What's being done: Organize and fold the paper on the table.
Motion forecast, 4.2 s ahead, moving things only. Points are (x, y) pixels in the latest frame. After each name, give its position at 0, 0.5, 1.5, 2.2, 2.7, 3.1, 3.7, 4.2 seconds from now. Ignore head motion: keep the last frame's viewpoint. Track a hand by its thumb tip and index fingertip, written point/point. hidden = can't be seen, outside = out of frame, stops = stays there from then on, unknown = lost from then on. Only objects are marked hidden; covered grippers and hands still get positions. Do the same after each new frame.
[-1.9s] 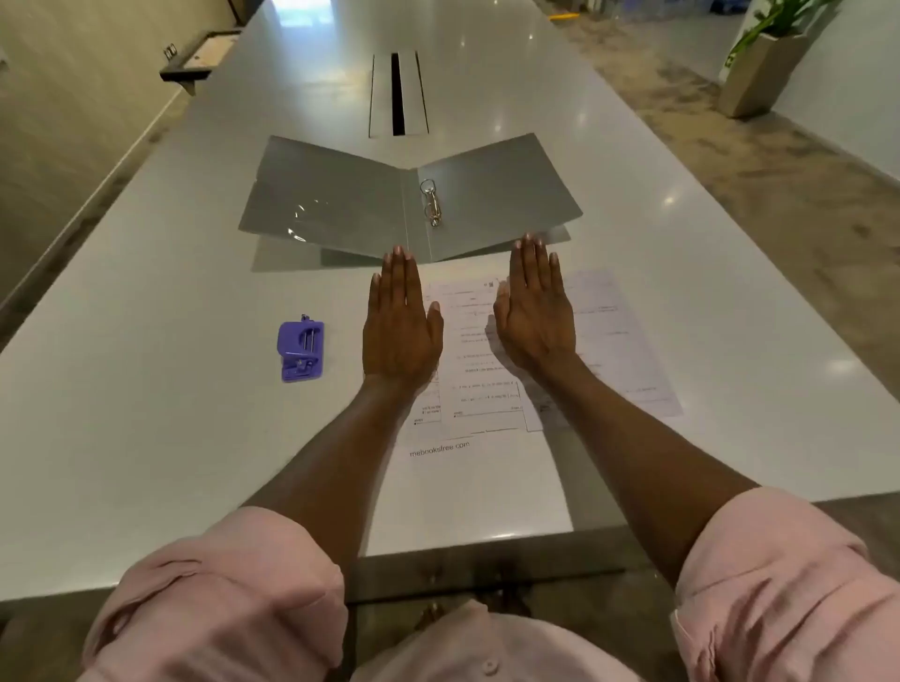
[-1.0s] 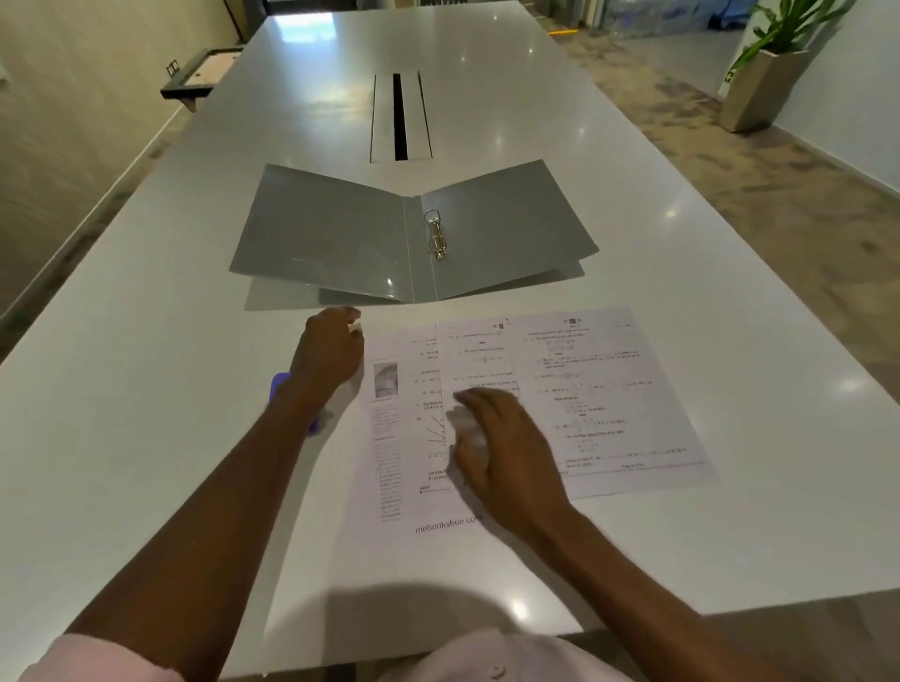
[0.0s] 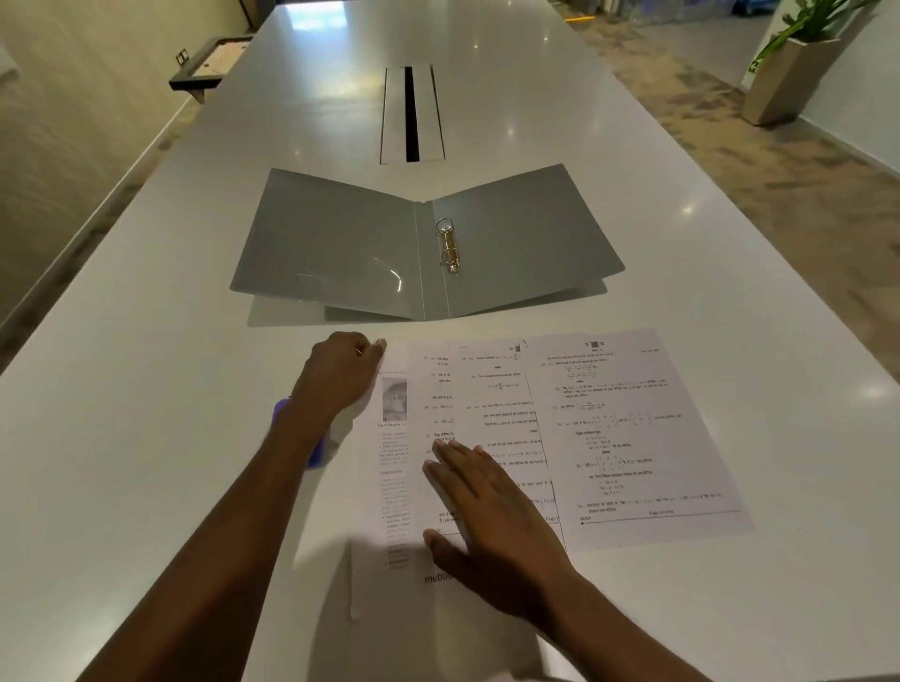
stack of printed paper sheets: (513, 436) (519, 435) (520, 448) (539, 438) (516, 447) (497, 458) (464, 450) (469, 398)
left hand: (376, 338)/(368, 371) (373, 380)/(364, 376) (383, 411)/(394, 415) (390, 399)/(405, 402) (399, 403)/(404, 393) (397, 408)/(410, 409) (398, 398)/(410, 395) (395, 365)/(401, 350)
right hand: (427, 527)/(427, 457) (441, 508)/(443, 444) (422, 505)/(422, 438) (466, 439)/(471, 394) (429, 429)/(437, 377) (541, 450)/(544, 395) (440, 452)/(451, 399) (546, 356)/(531, 340)

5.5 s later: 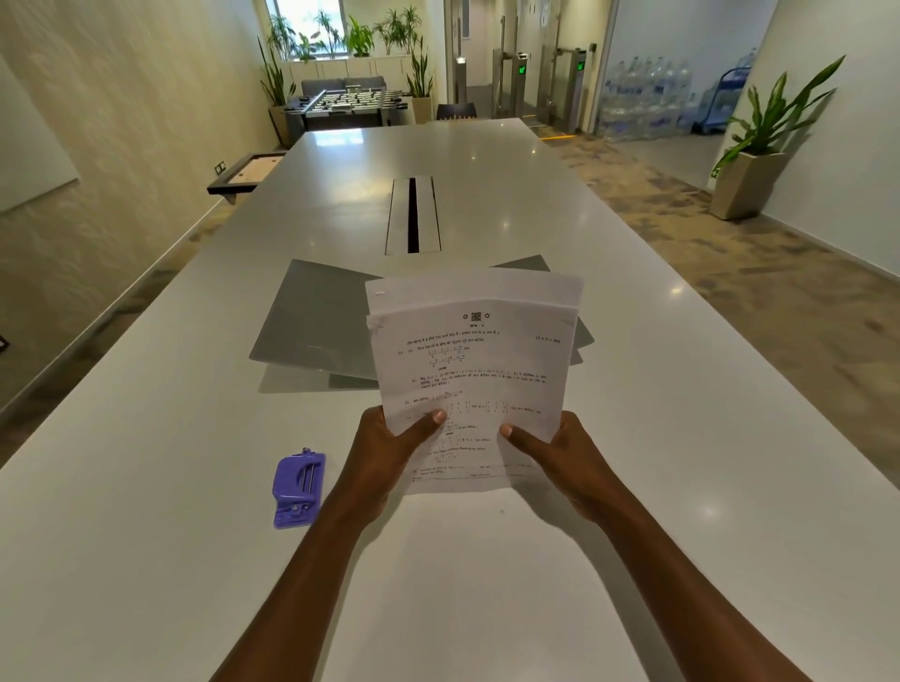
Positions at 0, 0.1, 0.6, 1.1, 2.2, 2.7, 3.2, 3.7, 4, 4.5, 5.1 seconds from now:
stack of printed paper sheets: (471, 387) (466, 386) (439, 343) (489, 418) (450, 371) (489, 380) (468, 401) (472, 397) (465, 391) (466, 392) (468, 376)
left hand: (439, 417)/(436, 396) (437, 415)/(436, 396) (437, 396)/(417, 366) (346, 395)/(370, 390) (394, 419)/(385, 402) (421, 429)/(426, 410) (417, 411)/(425, 402) (418, 419)/(424, 409) (432, 431)/(426, 413) (436, 437)/(421, 424) (422, 416)/(419, 408)
right hand: (505, 425)/(500, 407) (506, 425)/(501, 409) (489, 421)/(499, 388) (563, 431)/(559, 419) (570, 417)/(548, 402) (514, 408)/(520, 378) (506, 421)/(496, 405) (510, 419)/(503, 399) (499, 429)/(494, 412) (498, 438)/(494, 420) (519, 405)/(514, 378)

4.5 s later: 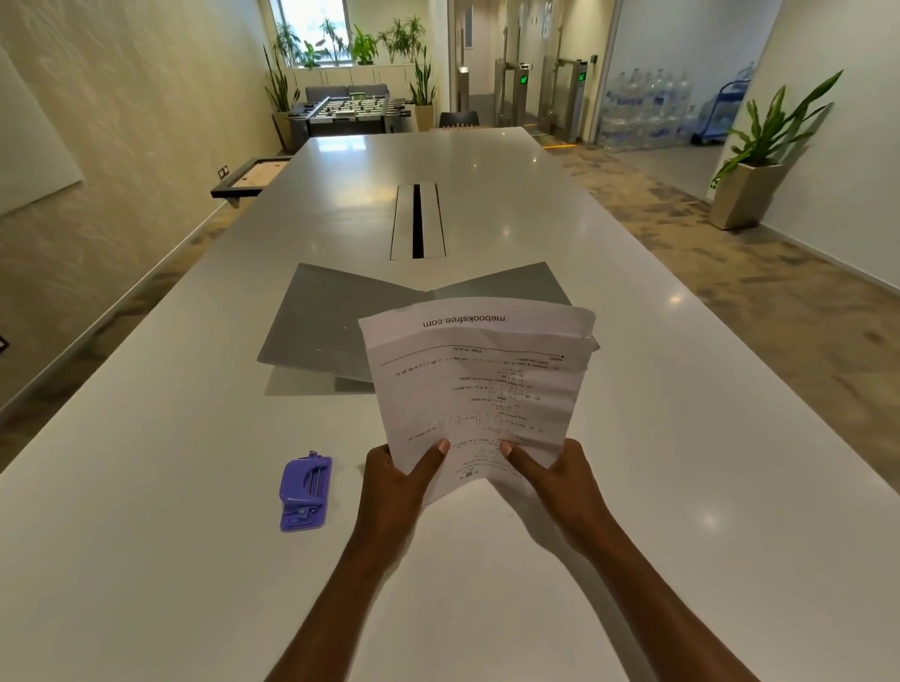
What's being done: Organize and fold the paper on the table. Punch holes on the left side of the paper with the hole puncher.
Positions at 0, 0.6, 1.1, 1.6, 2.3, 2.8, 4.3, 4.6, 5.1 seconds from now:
stack of printed paper sheets: (475, 397) (478, 380) (470, 384) (527, 418) (507, 437) (459, 478) (473, 516) (458, 517) (459, 515)
purple hole punch: (305, 492) (305, 492) (305, 492) (305, 492) (305, 492) hidden (351, 493) stops
left hand: (445, 441)/(429, 428) (432, 420)/(428, 411) (432, 357)/(439, 357) (468, 320)/(491, 226) (425, 425)/(438, 434) (346, 455)/(359, 454) (365, 486)/(364, 506) stops
right hand: (506, 442)/(503, 424) (528, 410)/(523, 383) (496, 373)/(527, 258) (535, 357)/(531, 360) (560, 416)/(548, 412) (502, 464)/(494, 460) (520, 502)/(514, 494) (506, 500)/(498, 496) (507, 499)/(500, 496)

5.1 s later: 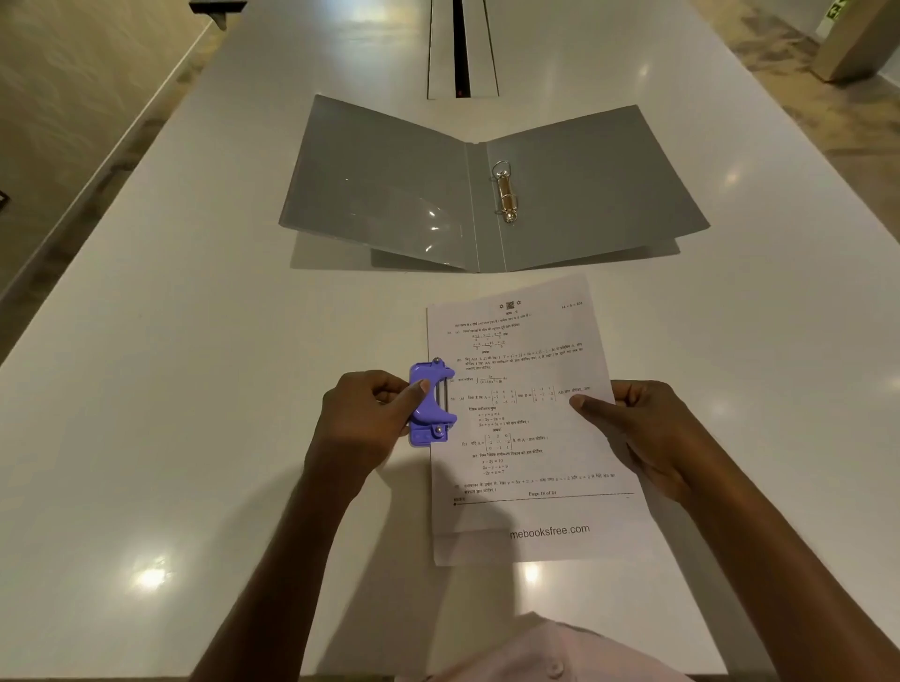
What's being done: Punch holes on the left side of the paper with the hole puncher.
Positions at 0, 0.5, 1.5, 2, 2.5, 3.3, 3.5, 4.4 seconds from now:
stack of printed paper sheets: (523, 415) (523, 409) (522, 402) (522, 401) (523, 403) (521, 405) (526, 402) (607, 392)
purple hole punch: (430, 402) (430, 401) (430, 403) (431, 403) (430, 402) (429, 399) (429, 400) (382, 384)
left hand: (421, 378)/(413, 397) (422, 378)/(413, 394) (421, 378)/(410, 394) (425, 379)/(410, 396) (424, 387)/(401, 396) (430, 379)/(402, 403) (432, 371)/(407, 402) (368, 365)/(361, 384)
right hand: (583, 403)/(572, 398) (577, 392)/(566, 388) (573, 381)/(564, 383) (575, 389)/(565, 385) (574, 389)/(563, 384) (577, 387)/(568, 387) (581, 387)/(576, 390) (667, 385)/(647, 378)

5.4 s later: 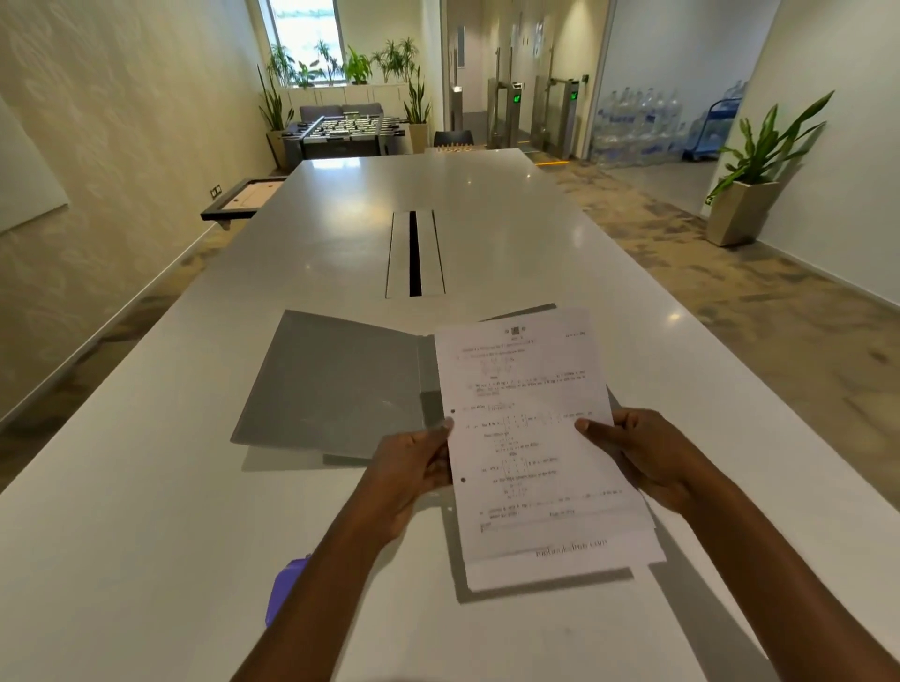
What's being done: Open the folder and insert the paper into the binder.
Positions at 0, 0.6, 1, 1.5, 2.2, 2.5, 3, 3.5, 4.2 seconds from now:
stack of printed paper sheets: (534, 443) (534, 396) (549, 429) (595, 518) (613, 545) (621, 551) (621, 551) (621, 551) (612, 550)
gray ring binder: (415, 387) (430, 389) (437, 422) (459, 503) (467, 541) (471, 553) stops
left hand: (451, 429)/(468, 444) (475, 427)/(433, 388) (486, 460)/(443, 413) (522, 563)/(465, 490) (501, 570)/(464, 498) (473, 491)/(473, 463) (483, 488)/(496, 511) (487, 488)/(490, 496) (505, 442)/(500, 427)
right hand: (584, 425)/(571, 424) (565, 385)/(565, 386) (586, 412)/(583, 415) (643, 493)/(636, 495) (669, 520)/(693, 493) (554, 489)/(549, 474) (497, 489)/(488, 498) (501, 487)/(497, 495) (583, 525)/(582, 493)

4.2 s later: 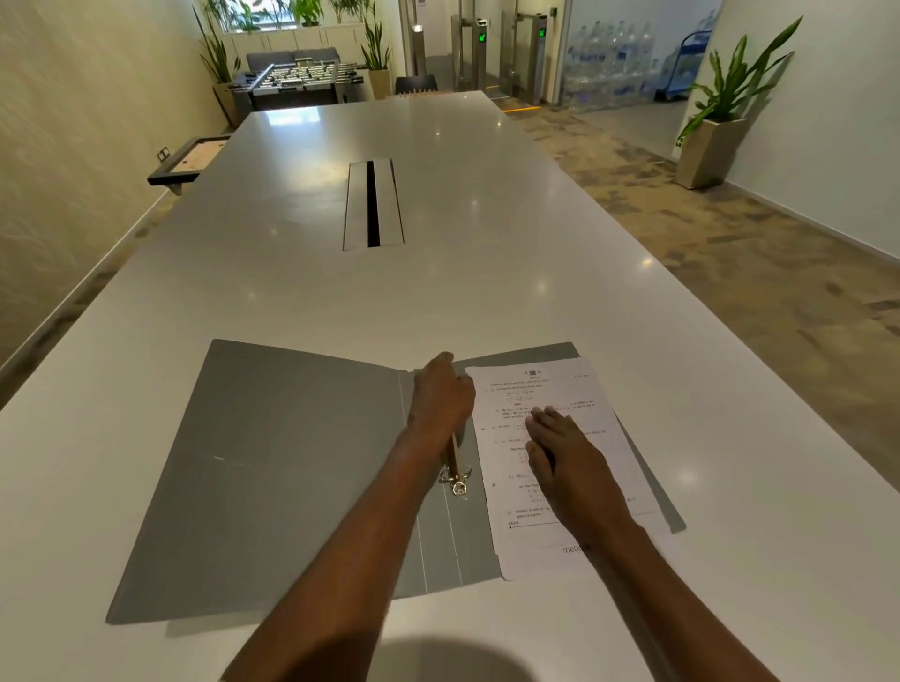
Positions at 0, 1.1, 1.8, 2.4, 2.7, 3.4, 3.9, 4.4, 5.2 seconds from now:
stack of printed paper sheets: (555, 461) (553, 463) (544, 419) (540, 410) (527, 417) (517, 417) (522, 419) (530, 419) (532, 425)
left hand: (456, 373)/(453, 361) (479, 394)/(477, 396) (458, 358)/(454, 355) (457, 376)/(455, 377) (443, 394)/(446, 392) (441, 409)/(438, 414) (445, 408)/(443, 413) (444, 410)/(446, 416) (446, 450)/(452, 468)
right hand: (531, 443)/(532, 416) (549, 428)/(546, 406) (601, 394)/(590, 390) (596, 381)/(584, 377) (581, 383)/(572, 384) (559, 382)/(557, 380) (563, 381)/(563, 373) (565, 378)/(566, 373) (573, 389)/(571, 389)

